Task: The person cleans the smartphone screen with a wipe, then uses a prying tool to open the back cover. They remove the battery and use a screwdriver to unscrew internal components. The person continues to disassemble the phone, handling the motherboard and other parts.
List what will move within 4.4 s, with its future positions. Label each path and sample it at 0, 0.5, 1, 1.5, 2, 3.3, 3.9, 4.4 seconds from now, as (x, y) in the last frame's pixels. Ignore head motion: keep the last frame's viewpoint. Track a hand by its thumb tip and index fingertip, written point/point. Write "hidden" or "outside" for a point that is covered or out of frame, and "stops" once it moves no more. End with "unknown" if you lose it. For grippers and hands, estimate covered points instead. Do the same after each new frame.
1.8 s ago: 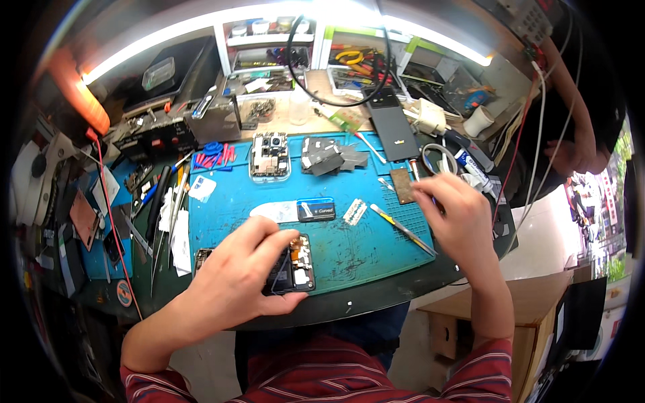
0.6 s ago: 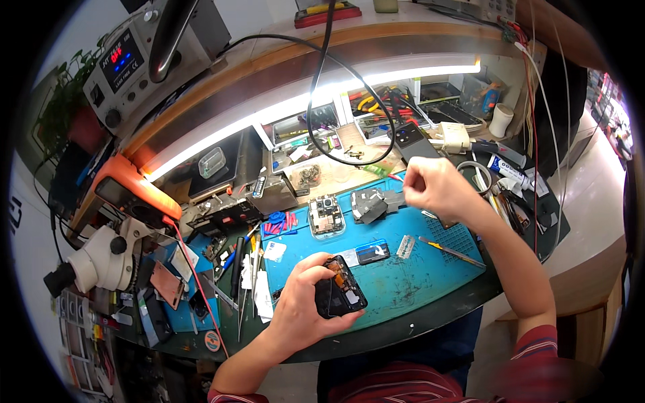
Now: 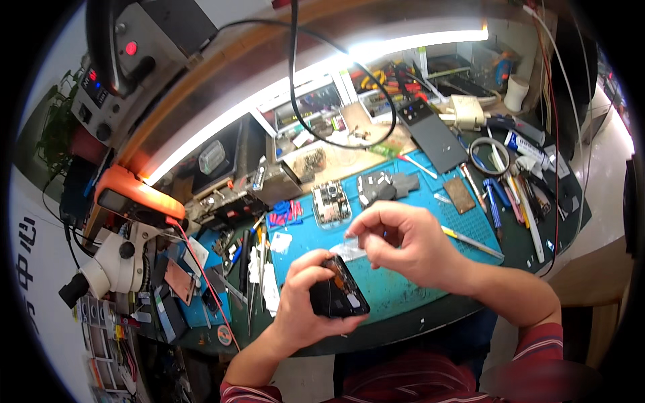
small SIM card tray: hidden hidden hidden hidden hidden hidden (386, 258) (377, 221)
left hand: (362, 316)/(328, 270) (361, 316)/(329, 266) (360, 314)/(327, 267) (358, 308)/(326, 259) (361, 310)/(327, 259) (386, 306)/(368, 267) (387, 308)/(367, 271) (391, 309)/(372, 271)
right hand: (366, 244)/(348, 236) (364, 252)/(358, 241) (359, 258)/(355, 250) (355, 254)/(348, 244) (352, 258)/(350, 249) (414, 151)/(417, 145) (393, 259)/(394, 255) (391, 218)/(389, 218)

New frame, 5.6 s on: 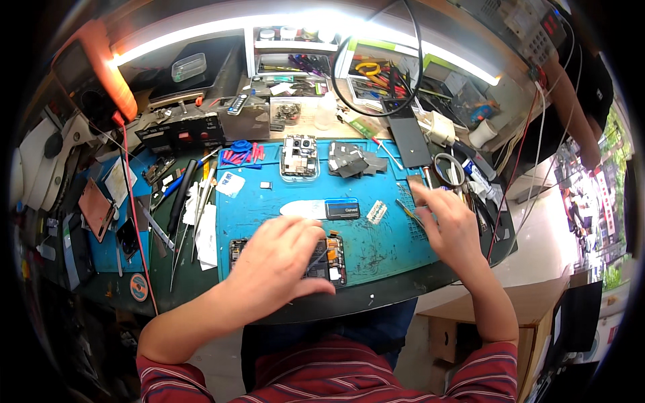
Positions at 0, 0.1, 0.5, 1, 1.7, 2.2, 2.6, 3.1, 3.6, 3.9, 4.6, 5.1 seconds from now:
metal tweezers with yellow band: (410, 215) (414, 218) (450, 227) (428, 264) (409, 242) (368, 236) (363, 237) (362, 234) (354, 233) (360, 233) (360, 238) (359, 241)
left hand: (325, 286)/(322, 235) (318, 262)/(316, 239) (311, 273)/(321, 247) (318, 295)/(323, 259) (320, 294)/(316, 255) (322, 296)/(326, 254) (321, 298)/(327, 254) (322, 296)/(326, 254) (321, 297)/(332, 249) (316, 294)/(325, 249) stops
right hand: (417, 213)/(416, 193) (416, 228)/(413, 208) (440, 223)/(443, 215) (415, 270)/(412, 257) (411, 250)/(404, 236) (369, 241)/(372, 234) (368, 243)/(367, 237) (354, 244)/(359, 233) (347, 242)/(350, 231) (356, 240)/(363, 232) (361, 243)/(366, 239) (353, 249)/(356, 240)

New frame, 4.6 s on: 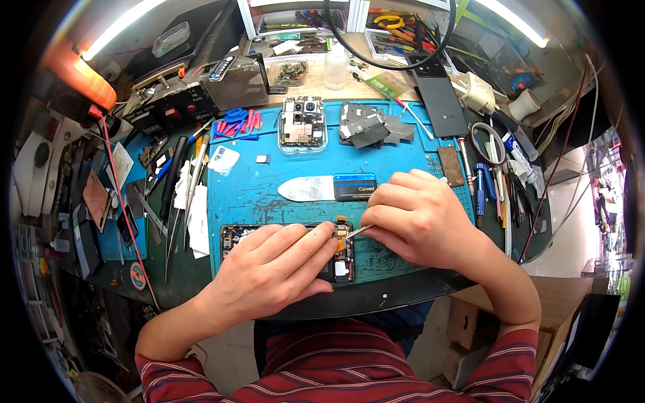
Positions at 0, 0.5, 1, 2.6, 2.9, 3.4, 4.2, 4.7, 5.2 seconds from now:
metal tweezers with yellow band: (376, 224) (375, 226) (380, 228) (415, 220) stops
blue precision screwdriver: (480, 191) (480, 191) (480, 191) (382, 191) (355, 194) (354, 193) (347, 201) stops
left hand: (321, 286)/(333, 241) (323, 286)/(333, 241) (319, 272)/(335, 238) (317, 279)/(326, 236) (320, 283)/(330, 236) stops
right hand: (377, 230)/(382, 227) (367, 236)/(371, 226) (374, 236)/(377, 226) (383, 200)/(392, 144) (352, 204)/(346, 147) (348, 208)/(342, 150) (340, 216)/(331, 177) (344, 216)/(333, 167) (342, 223)/(328, 162)

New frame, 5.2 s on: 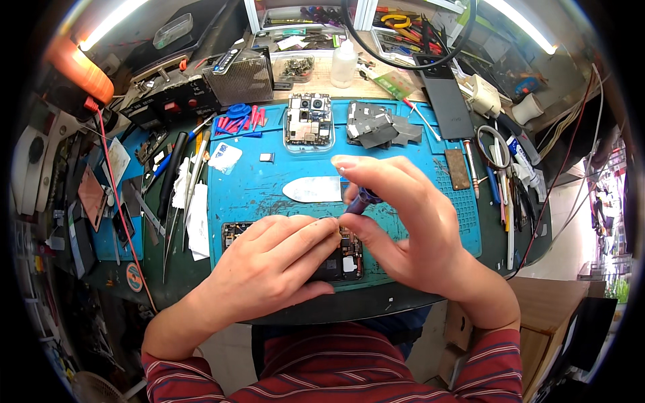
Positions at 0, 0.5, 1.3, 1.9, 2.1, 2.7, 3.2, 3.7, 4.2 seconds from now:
metal tweezers with yellow band: (428, 224) (428, 224) (428, 224) (428, 224) (428, 224) (428, 224) (398, 226) (386, 220) (383, 218)
blue precision screwdriver: (360, 201) (358, 200) (381, 195) (443, 162) (462, 144) (454, 190) (443, 175) stops
left hand: (322, 289)/(337, 236) (321, 289)/(338, 238) (325, 286)/(337, 239) (272, 173)/(269, 166) (251, 171)/(250, 163) (314, 248)/(330, 213) (330, 290)/(341, 237) stops
right hand: (351, 226)/(342, 163) (361, 212)/(344, 153) (364, 209)/(377, 132) (407, 177)/(468, 97) (432, 153)/(484, 83) (446, 207)/(449, 185) (398, 227)/(399, 220) (393, 226)/(393, 219) (385, 223)/(388, 215)

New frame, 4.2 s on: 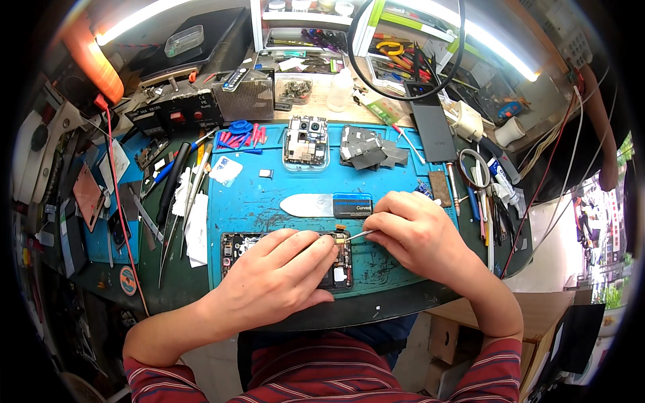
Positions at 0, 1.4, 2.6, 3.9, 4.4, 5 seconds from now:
metal tweezers with yellow band: (373, 231) (366, 229) (364, 222) (367, 293) (352, 301) (372, 296)
right hand: (373, 238)/(375, 230) (378, 236)/(369, 222) (368, 229)/(361, 211) (355, 283)/(354, 268) (349, 283)/(347, 265) (360, 280)/(360, 265)

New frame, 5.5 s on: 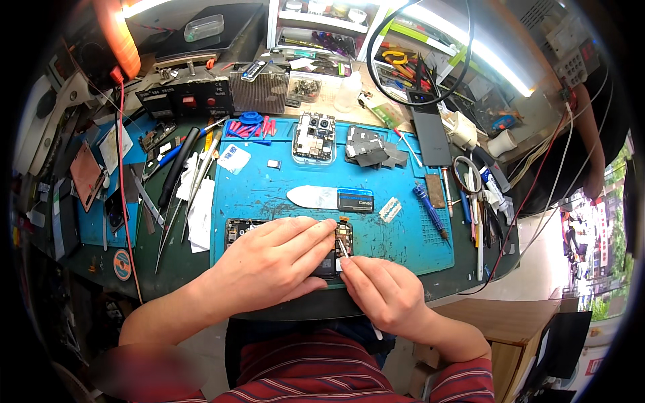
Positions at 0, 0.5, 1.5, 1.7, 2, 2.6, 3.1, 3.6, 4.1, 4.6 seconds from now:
metal tweezers with yellow band: (358, 283) (391, 268) (371, 259) (367, 253) (372, 249) (366, 246) (373, 237) (374, 222) (367, 230) (354, 224)
right hand: (351, 274)/(349, 260) (373, 258)/(375, 237) (353, 261)/(357, 250) (351, 257)/(357, 246) (353, 257)/(357, 243) (354, 256)/(362, 244) (347, 261)/(354, 251) (356, 229)/(350, 220) (360, 226)/(350, 223) (354, 222)/(351, 217)

